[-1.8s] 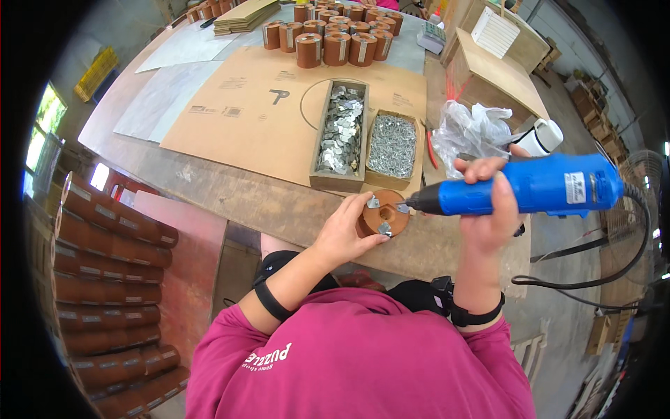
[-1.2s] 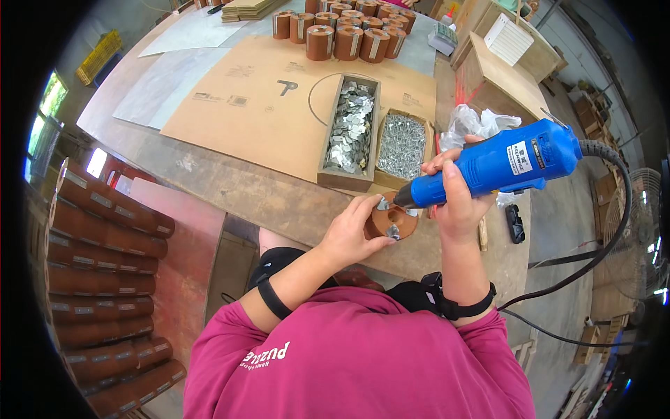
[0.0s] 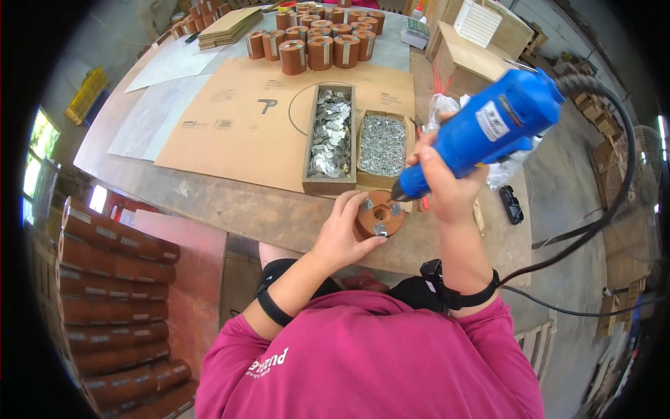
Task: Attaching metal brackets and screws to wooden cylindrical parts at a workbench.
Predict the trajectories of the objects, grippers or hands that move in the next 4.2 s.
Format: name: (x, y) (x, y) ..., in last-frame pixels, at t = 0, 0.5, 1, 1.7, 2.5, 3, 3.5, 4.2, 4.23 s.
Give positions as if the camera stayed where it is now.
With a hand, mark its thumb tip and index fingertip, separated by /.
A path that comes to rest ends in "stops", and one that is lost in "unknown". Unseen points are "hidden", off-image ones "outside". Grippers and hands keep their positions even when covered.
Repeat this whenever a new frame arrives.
blue electric screwdriver: (476, 136) (493, 159) (473, 141) (457, 194) (446, 185) stops
red-handled screwdriver: (423, 201) (423, 201) (423, 201) (423, 201) (423, 201) (419, 187) (471, 204) (421, 223) (421, 223)
left hand: (383, 240)/(368, 196) (393, 240)/(387, 201) (392, 240)/(383, 198) (365, 216)/(361, 198) (365, 217)/(361, 212) (367, 246)/(381, 226) (395, 252)/(387, 229) stops
right hand: (419, 149)/(439, 115) (447, 161)/(467, 134) (419, 161)/(431, 142) (442, 194)/(457, 186) (393, 212)/(399, 207) (417, 213)/(417, 195) (471, 188)/(474, 177) (448, 197)/(432, 215) (446, 198)/(432, 215)

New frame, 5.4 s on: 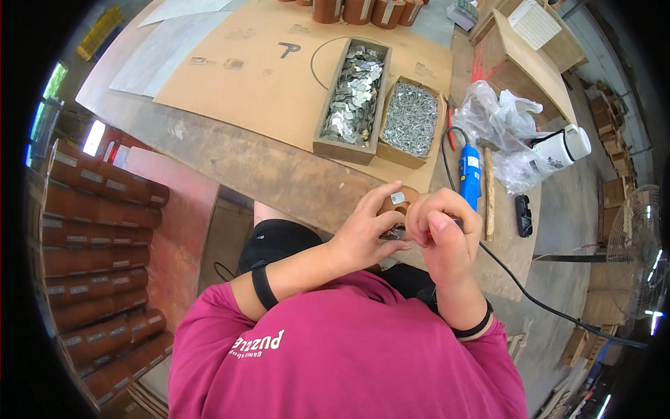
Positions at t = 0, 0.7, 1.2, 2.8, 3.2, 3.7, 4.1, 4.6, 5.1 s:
red-handled screwdriver: (434, 224) (438, 218) (445, 206) (478, 229) (459, 223) (431, 223) (426, 210) (414, 216) (419, 194)
brown wooden cylinder with metal brackets: (398, 213) (398, 213) (399, 214) (378, 202) stops
left hand: (400, 242)/(404, 220) (400, 246)/(402, 217) (401, 245)/(405, 208) (374, 228)/(373, 204) (378, 232)/(379, 207) (377, 228)/(374, 212) (376, 227)/(375, 204) (376, 228)/(376, 206) (377, 230)/(380, 208)
right hand: (430, 218)/(422, 225) (446, 204)/(432, 205) (474, 181)/(453, 203) (524, 204)/(501, 217) (503, 198)/(483, 209) (468, 193)/(453, 206) (464, 173)/(441, 181) (417, 195)/(396, 191) (413, 173)/(408, 166)

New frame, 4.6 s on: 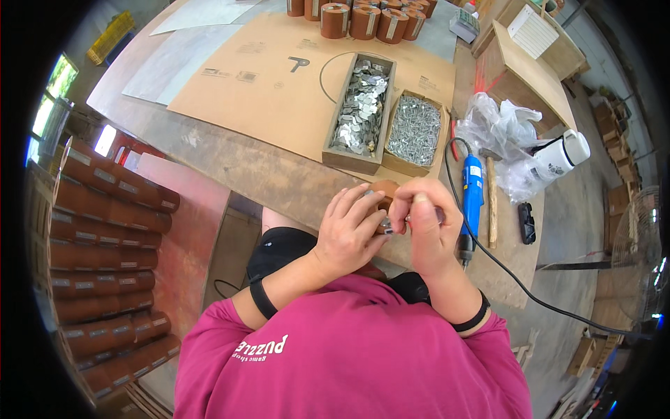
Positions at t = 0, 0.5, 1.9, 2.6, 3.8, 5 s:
red-handled screwdriver: (416, 218) (420, 198) (467, 203) (435, 211) hidden hidden
brown wooden cylinder with metal brackets: (382, 205) (385, 207) (387, 208) (381, 210) (336, 22) (344, 14)
left hand: (381, 234)/(381, 212) (382, 237)/(385, 215) (384, 232)/(386, 214) (379, 238)/(354, 208) (343, 31)/(322, 22) (156, 318)/(146, 324)
right hand: (417, 197)/(399, 195) (414, 178)/(409, 172) (470, 198)/(476, 198) (431, 216)/(431, 206) (431, 216)/(436, 209) (440, 192)/(447, 184)

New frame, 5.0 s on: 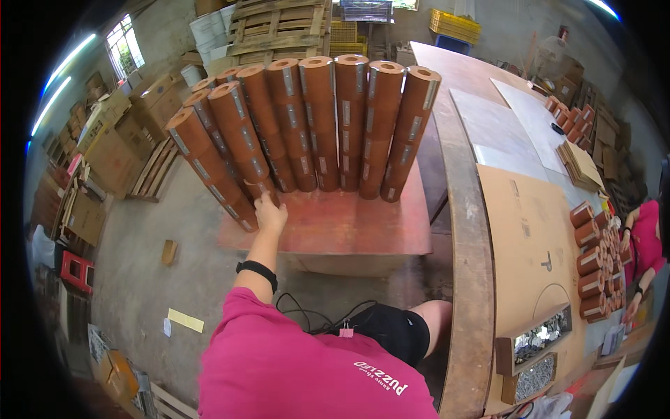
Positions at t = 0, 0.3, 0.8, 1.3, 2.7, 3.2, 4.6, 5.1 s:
brown wooden cylinder with metal brackets: (421, 90) (421, 90) (421, 90) (422, 87) (478, 398) (480, 400) stops
left hand: (286, 207)/(273, 194) (251, 134)/(230, 118) (396, 92)/(391, 76) (430, 100)/(423, 75) (458, 411)/(491, 379) (465, 410)/(496, 381) (461, 416)/(502, 385) (462, 416)/(502, 386)
right hand: (492, 415)/(499, 416) (494, 417)/(501, 418) outside outside (478, 414)/(487, 416) (479, 416)/(489, 417) outside outside

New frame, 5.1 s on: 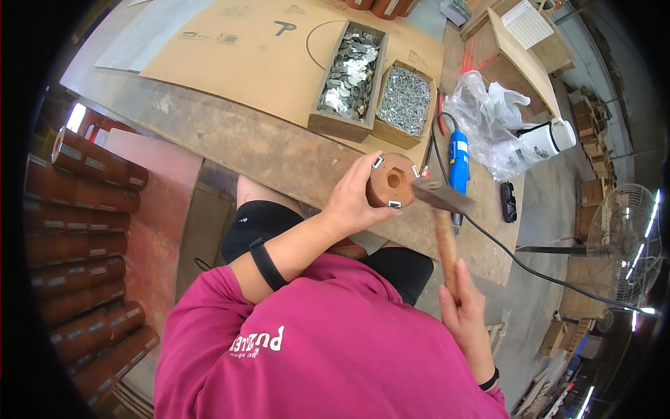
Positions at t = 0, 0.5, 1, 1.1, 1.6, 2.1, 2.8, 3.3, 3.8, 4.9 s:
wooden-handled hammer: (446, 239) (422, 244) (451, 242) (423, 243) (444, 237) (468, 235) (446, 232) (429, 240) (428, 237) (483, 169)
right hand: (441, 289)/(458, 258) (425, 292)/(434, 259) (439, 289)/(460, 259) (425, 290)/(436, 259) (435, 287)/(449, 256) (447, 285)/(466, 256) (439, 280)/(453, 251) (433, 282)/(449, 253) (428, 282)/(440, 253) (475, 169)/(481, 158)

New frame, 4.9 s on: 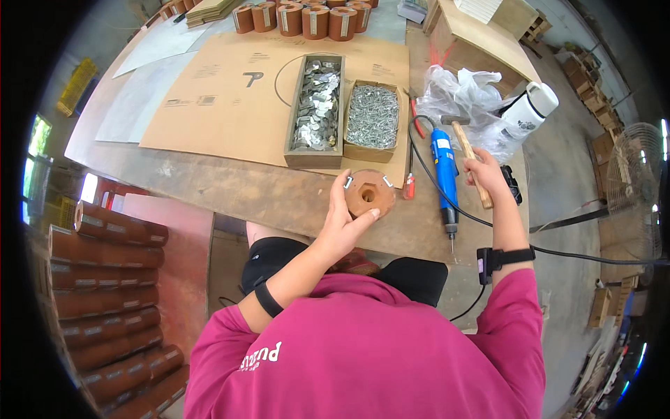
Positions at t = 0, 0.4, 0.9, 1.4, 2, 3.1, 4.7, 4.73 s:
blue electric screwdriver: (445, 175) (445, 175) (445, 175) (445, 175) (445, 175) (445, 175) (442, 161) (442, 162)
wooden-handled hammer: (470, 159) (466, 152) (420, 232) (429, 223) (409, 236) (466, 146) (463, 162) (463, 162)
left hand: (374, 212)/(346, 172) (379, 222)/(347, 171) (377, 218)/(354, 164) (375, 219)/(353, 164) (377, 218)/(354, 164) (369, 225)/(349, 171) (311, 133)/(317, 129) (311, 132)/(316, 129)
right hand: (463, 161)/(469, 148) (458, 157)/(466, 142) (442, 272)/(442, 238) (435, 270)/(439, 237) (428, 273)/(427, 243) (469, 158)/(474, 147) (434, 174)/(452, 166) (434, 174)/(452, 166)

